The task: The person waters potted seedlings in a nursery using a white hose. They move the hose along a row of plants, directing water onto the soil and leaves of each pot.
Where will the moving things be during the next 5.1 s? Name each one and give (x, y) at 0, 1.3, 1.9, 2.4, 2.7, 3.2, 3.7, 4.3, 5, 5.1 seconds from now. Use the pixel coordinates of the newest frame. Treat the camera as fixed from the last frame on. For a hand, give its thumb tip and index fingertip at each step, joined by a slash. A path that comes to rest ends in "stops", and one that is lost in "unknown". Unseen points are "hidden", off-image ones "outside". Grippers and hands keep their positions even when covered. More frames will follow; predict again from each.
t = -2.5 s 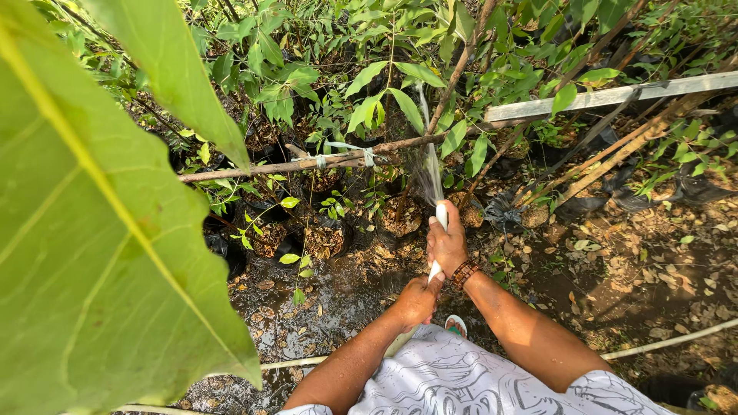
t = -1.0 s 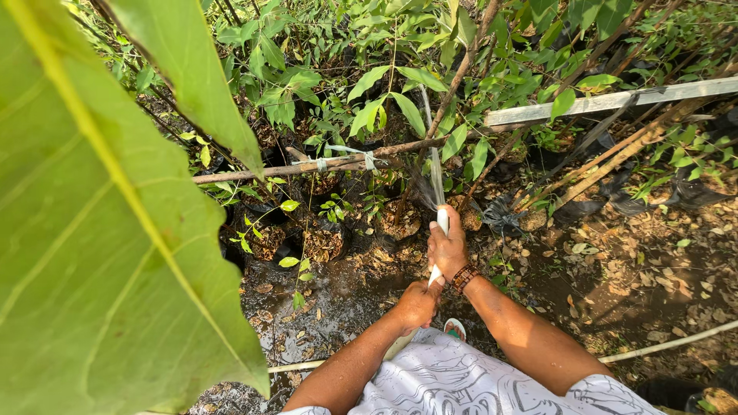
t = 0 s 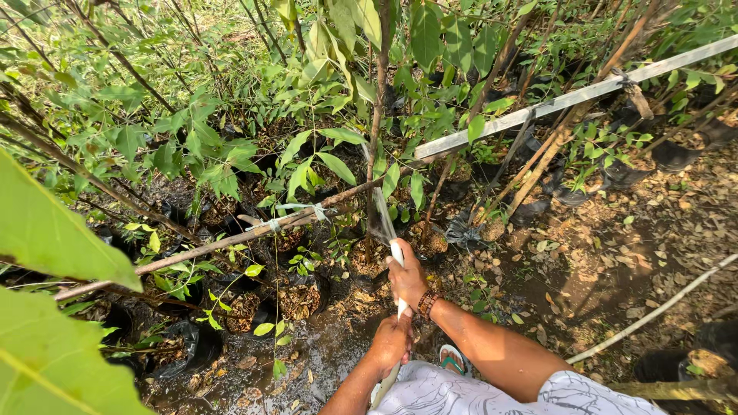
white garden hose: (402, 304) (404, 306) (405, 307) (405, 312) (409, 296) (426, 270) (428, 255) (424, 250) stops
left hand: (409, 310)/(410, 334) (411, 312)/(412, 335) (412, 312)/(414, 334) (413, 317)/(416, 336) (416, 305)/(417, 328) (418, 290)/(433, 307) (429, 276)/(433, 300) (426, 274)/(430, 296) stops
right hand: (388, 260)/(392, 241) (390, 261)/(394, 242) (391, 262)/(393, 243) (390, 265)/(393, 245) (393, 243)/(395, 223) (409, 207)/(408, 191) (414, 194)/(414, 177) stops

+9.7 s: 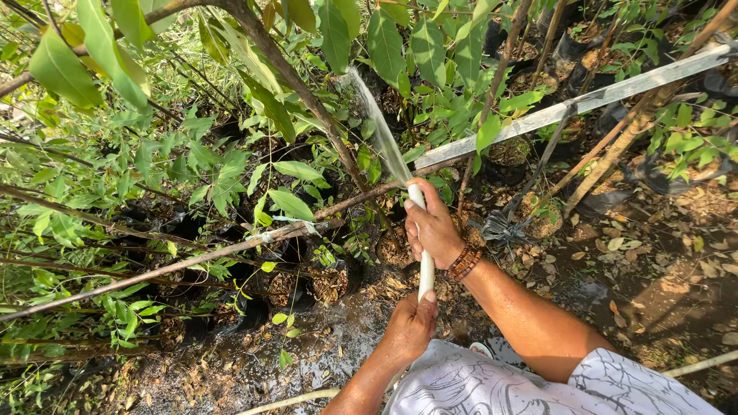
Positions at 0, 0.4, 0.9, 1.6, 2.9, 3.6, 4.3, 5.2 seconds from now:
white garden hose: (427, 270) (427, 271) (426, 272) (426, 273) (426, 274) (420, 275) (374, 308) (353, 313)
left hand: (432, 291)/(435, 316) (431, 292)/(433, 317) (433, 293)/(436, 318) (432, 294)/(435, 319) (432, 295)/(434, 321) (426, 297)/(428, 321) (383, 331)/(392, 350) (356, 334)/(371, 354)
right hand: (407, 205)/(406, 183) (408, 206)/(406, 183) (405, 208)/(402, 188) (404, 208)/(402, 188) (405, 209)/(403, 188) (401, 211)/(401, 190) (349, 248)/(350, 225) (327, 256)/(329, 233)

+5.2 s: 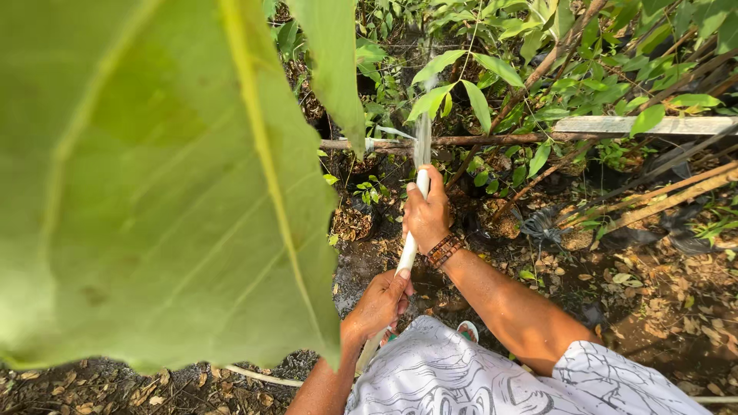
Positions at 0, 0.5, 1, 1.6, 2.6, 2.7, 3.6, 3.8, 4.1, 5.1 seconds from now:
white garden hose: (409, 250) (403, 247) (402, 246) (407, 244) (409, 245) (409, 245) (413, 250) (414, 261) (422, 269) (431, 271)
left hand: (405, 270)/(407, 294) (399, 268)/(402, 294) (398, 267)/(401, 293) (402, 265)/(404, 290) (406, 266)/(408, 292) (406, 266)/(409, 292) (410, 271)/(409, 296) (411, 276)/(410, 300) (420, 284)/(417, 307) (430, 289)/(421, 310)
right hand: (409, 186)/(417, 166) (404, 182)/(414, 162) (402, 181)/(410, 163) (410, 178)/(420, 161) (409, 180)/(417, 161) (409, 180)/(418, 160) (416, 188)/(424, 170) (416, 207)/(426, 191) (422, 222)/(432, 205) (430, 223)/(439, 204)

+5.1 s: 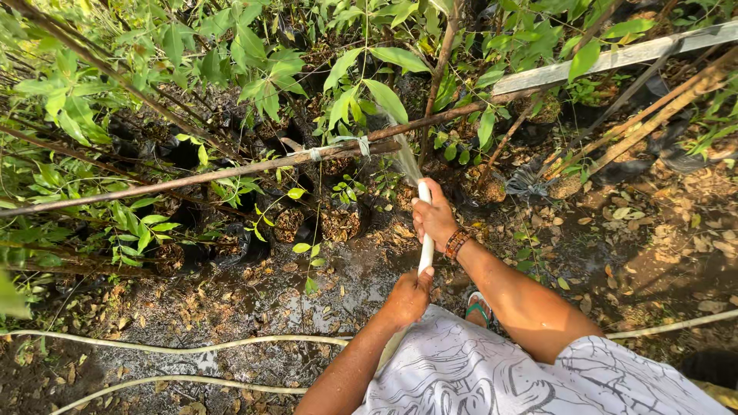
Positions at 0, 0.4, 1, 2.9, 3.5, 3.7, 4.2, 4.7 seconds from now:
white garden hose: (427, 250) (426, 248) (426, 247) (435, 262) (434, 263) (433, 264) (425, 260) (418, 256)
right hand: (413, 203)/(418, 181) (412, 201)/(415, 181) (413, 201)/(416, 181) (419, 213)/(422, 194) (418, 214)/(420, 198) (418, 214)/(421, 197) (413, 211)/(418, 194) (414, 205)/(420, 191)

